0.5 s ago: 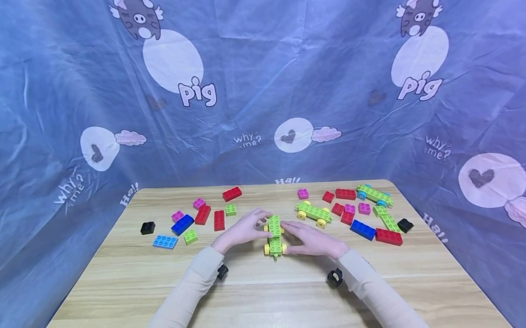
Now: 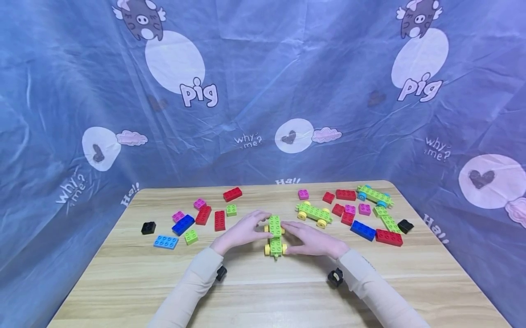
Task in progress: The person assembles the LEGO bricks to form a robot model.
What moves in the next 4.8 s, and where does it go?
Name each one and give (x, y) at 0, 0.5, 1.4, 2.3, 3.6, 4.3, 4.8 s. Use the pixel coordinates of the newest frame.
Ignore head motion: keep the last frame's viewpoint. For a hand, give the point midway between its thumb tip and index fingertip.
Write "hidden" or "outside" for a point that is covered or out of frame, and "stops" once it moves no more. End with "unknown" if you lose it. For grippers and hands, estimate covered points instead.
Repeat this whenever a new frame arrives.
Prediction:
small red square brick: (338, 210) (338, 210) (338, 210) (338, 210) (336, 208) (336, 201) (329, 203)
left hand: (277, 227) (274, 231) (272, 238) unknown

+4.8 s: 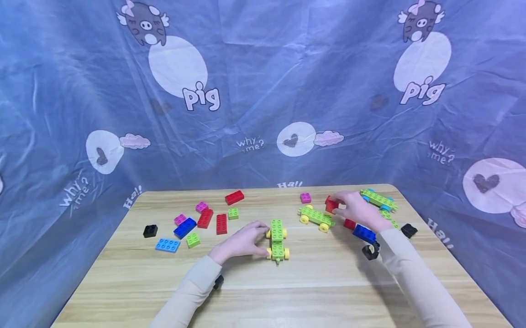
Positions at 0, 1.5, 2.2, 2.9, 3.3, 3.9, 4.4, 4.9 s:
small red square brick: (331, 206) (295, 219) (283, 220) (279, 220) stops
right hand: (337, 208) (299, 221) (286, 222) stops

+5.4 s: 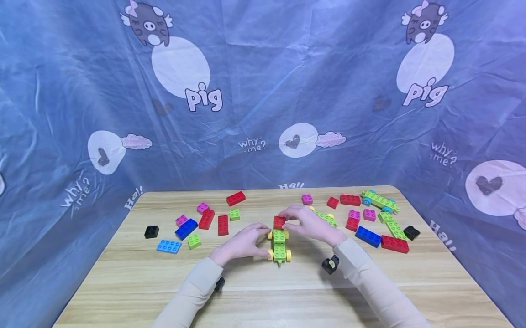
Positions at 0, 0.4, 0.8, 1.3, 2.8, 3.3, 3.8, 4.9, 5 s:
left hand: (276, 245) (276, 244) (276, 244) (277, 242) (281, 235) stops

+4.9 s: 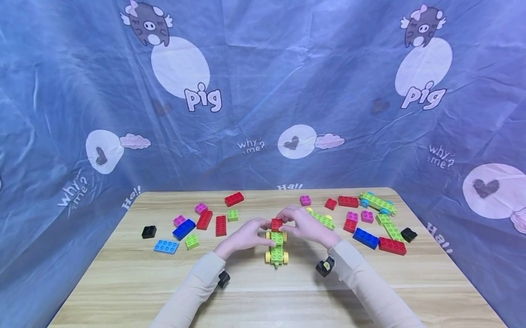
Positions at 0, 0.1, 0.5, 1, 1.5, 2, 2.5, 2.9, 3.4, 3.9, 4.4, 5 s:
green wheeled base with yellow wheels and green brick: (277, 247) (277, 247) (277, 247) (277, 247) (277, 247) (277, 246) (277, 247) (277, 248) (277, 248) (277, 247) (275, 241) (272, 232)
small red square brick: (277, 224) (277, 224) (277, 224) (277, 224) (276, 225) (276, 224) (277, 224) (277, 225) (277, 225) (277, 225) (274, 220) (271, 213)
left hand: (281, 237) (281, 237) (281, 237) (281, 238) (281, 238) (281, 237) (279, 237) (277, 241) (275, 248) (275, 247) (273, 242) (270, 234)
right hand: (282, 226) (282, 226) (282, 227) (282, 227) (285, 226) (285, 227) (286, 227) (286, 227) (292, 226) (306, 223) (321, 223) (320, 227)

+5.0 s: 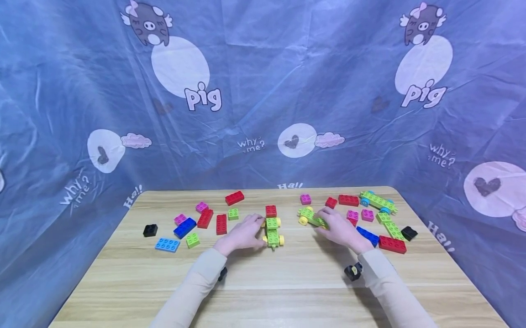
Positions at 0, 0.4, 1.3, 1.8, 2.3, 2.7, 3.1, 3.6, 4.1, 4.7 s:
green wheeled base with yellow wheels and green brick: (272, 231) (270, 225) (269, 220) stops
small red square brick: (271, 211) (269, 206) (269, 202) stops
flat green wheeled base with yellow wheels: (315, 219) (313, 220) (312, 228) (311, 235) (304, 239) (302, 239) (301, 241) (300, 246) (301, 250) (300, 252)
left hand: (270, 233) (269, 228) (268, 223) (268, 221) (268, 221) (267, 224) (267, 234) (282, 247) (292, 257) (294, 263)
right hand: (320, 226) (320, 230) (321, 227) (318, 230) (316, 237) (313, 237) (313, 241) (311, 245) (312, 247) (317, 248)

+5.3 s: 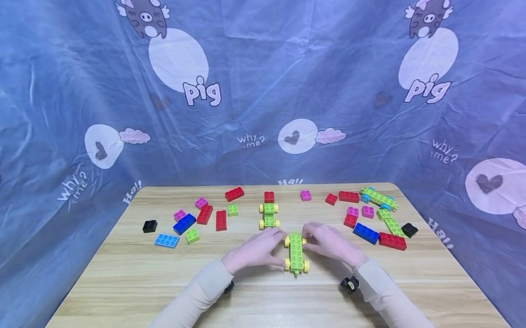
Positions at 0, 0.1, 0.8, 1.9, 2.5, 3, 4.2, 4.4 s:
right hand: (309, 246) (306, 246) (302, 245) (306, 233) (313, 201) (312, 198) (314, 203) (315, 203)

